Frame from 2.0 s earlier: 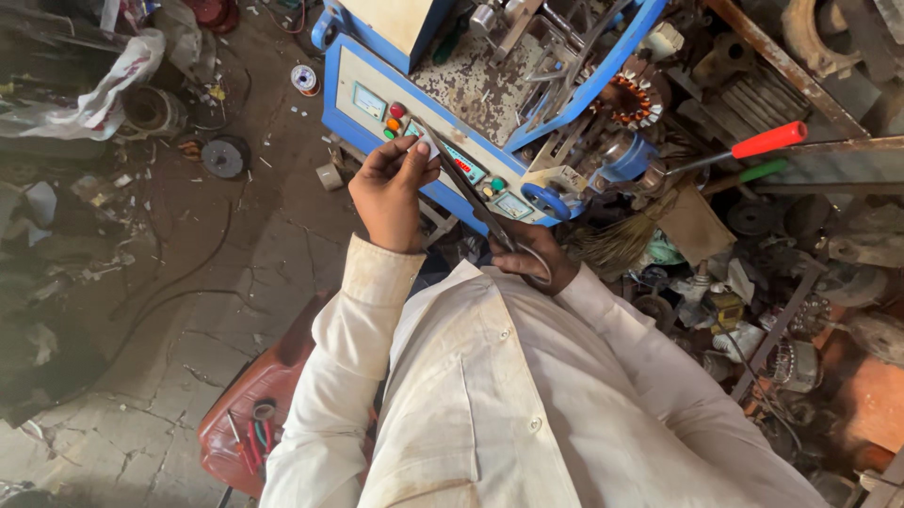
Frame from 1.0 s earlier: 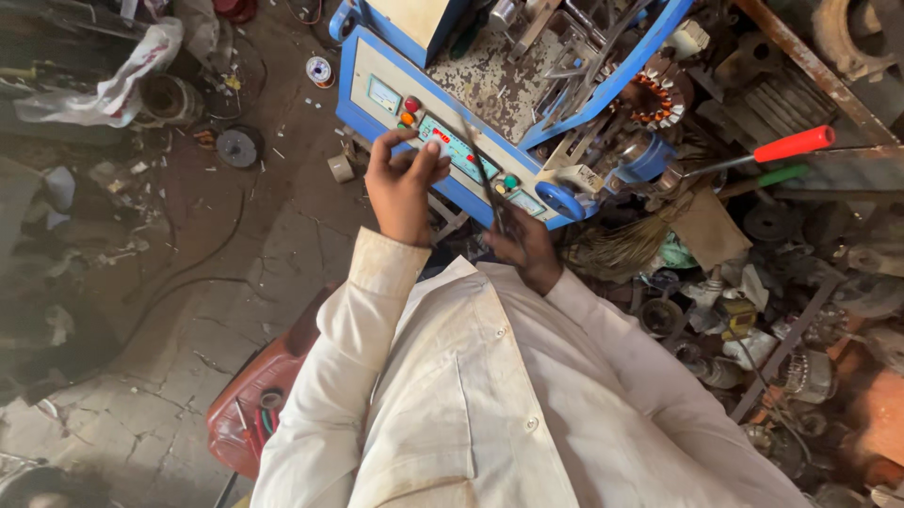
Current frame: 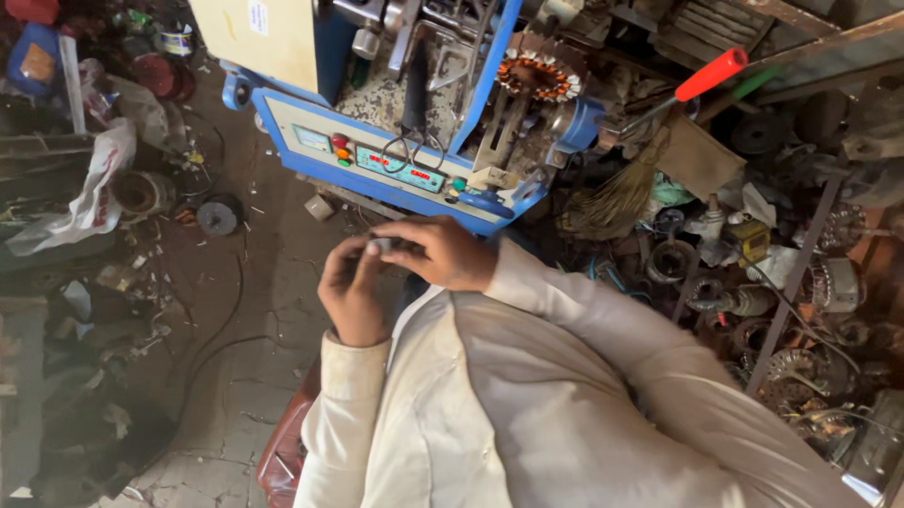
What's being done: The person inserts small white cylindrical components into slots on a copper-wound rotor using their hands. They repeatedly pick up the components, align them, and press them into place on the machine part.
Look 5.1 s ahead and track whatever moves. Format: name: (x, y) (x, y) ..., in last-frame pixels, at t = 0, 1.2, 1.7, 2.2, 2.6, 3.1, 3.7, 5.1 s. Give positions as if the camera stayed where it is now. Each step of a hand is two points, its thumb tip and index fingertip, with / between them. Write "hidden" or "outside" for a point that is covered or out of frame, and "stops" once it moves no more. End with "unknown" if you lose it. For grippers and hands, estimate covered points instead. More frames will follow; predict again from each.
small white insulation paper piece: (383, 244) (626, 147) (651, 155) (658, 170) (649, 133) (657, 155) (730, 165) (694, 126)
left hand: (374, 251)/(369, 241) (617, 160)/(605, 151) (653, 166)/(639, 169) (646, 159)/(634, 155) (668, 160)/(658, 136) (688, 184)/(678, 177) (716, 161)/(715, 164) (671, 161)/(672, 146)
right hand: (390, 259)/(379, 232) (648, 138)/(659, 121) (656, 155)/(648, 126) (688, 161)/(675, 131) (665, 131)/(671, 134) (678, 173)/(698, 155) (765, 63)/(778, 49) (700, 119)/(704, 103)

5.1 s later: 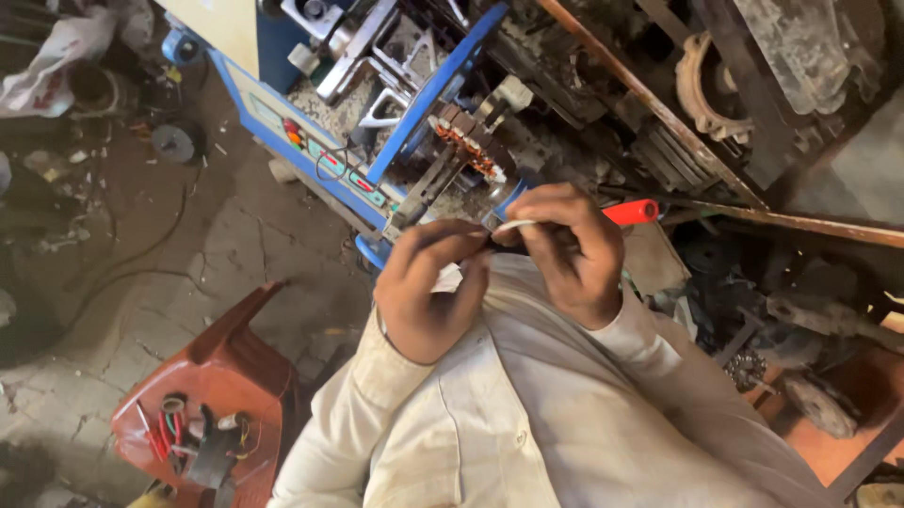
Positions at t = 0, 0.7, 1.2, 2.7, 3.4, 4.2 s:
small white insulation paper piece: (514, 224) (491, 227) (495, 135) hidden hidden (506, 139)
copper-wound slotted rotor: (470, 144) (470, 144) (466, 159) (482, 145) (498, 141) (509, 146)
left hand: (476, 249)/(470, 236) (483, 234)/(481, 221) (497, 181)/(447, 112) (482, 164)/(448, 107) (499, 179)/(441, 98) (476, 154)/(463, 118)
right hand: (525, 220)/(525, 207) (508, 236)/(501, 221) (509, 136)/(500, 120) (517, 169)/(506, 140) (515, 166)/(513, 139) (524, 145)/(515, 131)

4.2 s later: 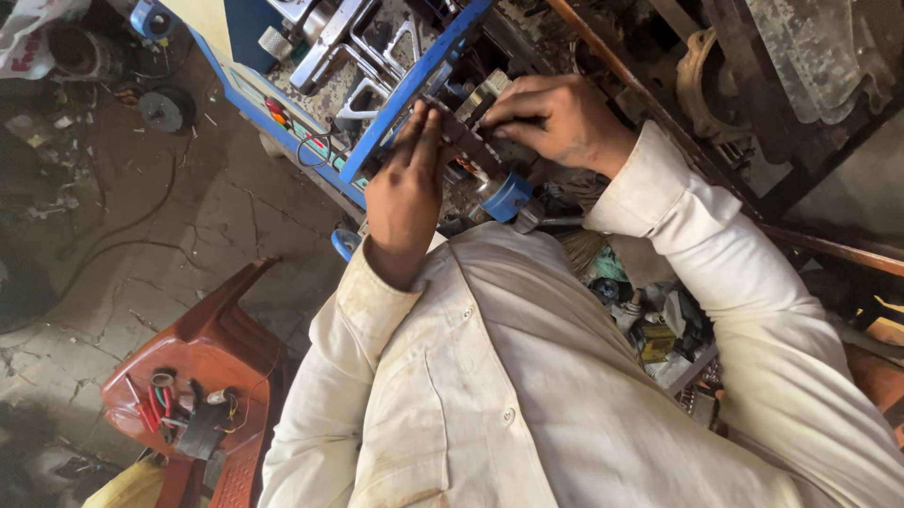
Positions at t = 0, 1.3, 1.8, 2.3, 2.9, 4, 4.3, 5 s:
small white insulation paper piece: (480, 128) (464, 113) (471, 111) (470, 114) (478, 126) (481, 117) (479, 114) hidden
copper-wound slotted rotor: (465, 144) (457, 133) (456, 134) (460, 137) (467, 138) (472, 131) (473, 126) (445, 127)
left hand: (447, 144)/(431, 106) (452, 143)/(409, 92) (438, 127)/(411, 91) (440, 131)/(416, 96) (453, 153)/(418, 103) (459, 141)/(419, 91) (461, 160)/(433, 108) (467, 221)/(471, 160)
right hand: (499, 134)/(489, 120) (479, 112)/(469, 103) (490, 119)/(479, 109) (489, 119)/(475, 113) (493, 136)/(487, 126) (489, 118)/(487, 107) (487, 115)/(482, 102) (492, 178)/(492, 134)

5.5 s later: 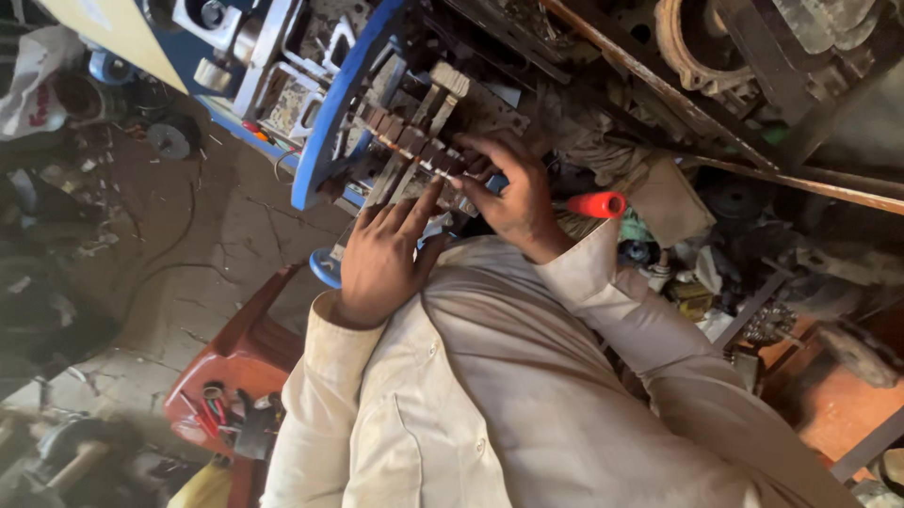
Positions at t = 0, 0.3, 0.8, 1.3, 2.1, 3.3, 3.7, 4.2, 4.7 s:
copper-wound slotted rotor: (424, 148) (409, 154) (411, 160) (410, 151) (432, 147) (483, 110) (470, 114) (474, 109) (463, 109)
left hand: (445, 240)/(431, 173) (443, 241)/(433, 176) (449, 247)/(438, 178) (446, 228)/(436, 170) (473, 245)/(461, 180) (339, 227)/(349, 209) (315, 146)/(334, 136) (347, 104)/(351, 80) (340, 111)/(348, 86)
right hand: (456, 180)/(460, 138) (450, 183)/(459, 139) (459, 186)/(459, 146) (453, 190)/(466, 153) (481, 186)/(475, 141) (483, 167)/(514, 126) (465, 159)/(492, 122) (481, 157)/(504, 121) (465, 157)/(486, 116)

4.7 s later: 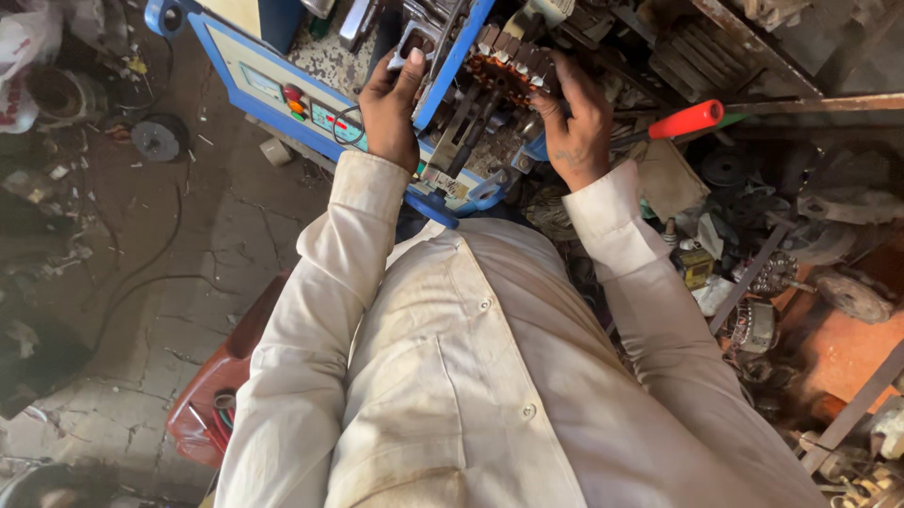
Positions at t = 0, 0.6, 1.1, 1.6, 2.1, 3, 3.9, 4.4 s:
copper-wound slotted rotor: (514, 68) (511, 65) (511, 64) (499, 53) (495, 49) (492, 57) (488, 87) (483, 84)
metal lever with red handle: (685, 121) (685, 121) (685, 121) (685, 121) (685, 121) (685, 121) (664, 90) (654, 77)
left hand: (413, 58)/(414, 44) (411, 57)/(414, 45) (409, 52)/(413, 37) (409, 49)/(418, 35) (416, 49)/(422, 34) (400, 52)/(416, 41) (374, 73)/(394, 67) (411, 44)/(398, 43)
right hand: (534, 91)/(554, 52) (528, 98)/(561, 36) (636, 103)/(646, 73) (518, 52)/(516, 5) (489, 29)/(486, 7) (498, 43)/outside (626, 76)/(628, 59) (513, 77)/(498, 58)

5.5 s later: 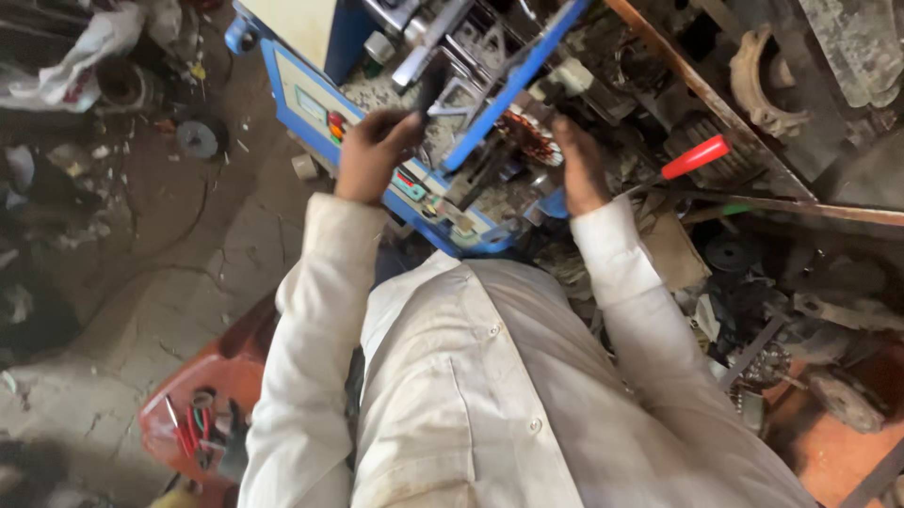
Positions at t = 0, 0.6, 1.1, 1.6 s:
copper-wound slotted rotor: (530, 133) (396, 80) stops
metal lever with red handle: (694, 158) (694, 158) (655, 124) (607, 133)
left hand: (410, 122)/(411, 123) (242, 176)/(251, 179) (216, 203)/(224, 208) (258, 204)/(264, 210)
right hand: (560, 126)/(541, 112) (545, 70)/(554, 87) (582, 49)/(595, 68) (541, 130)/(552, 127)

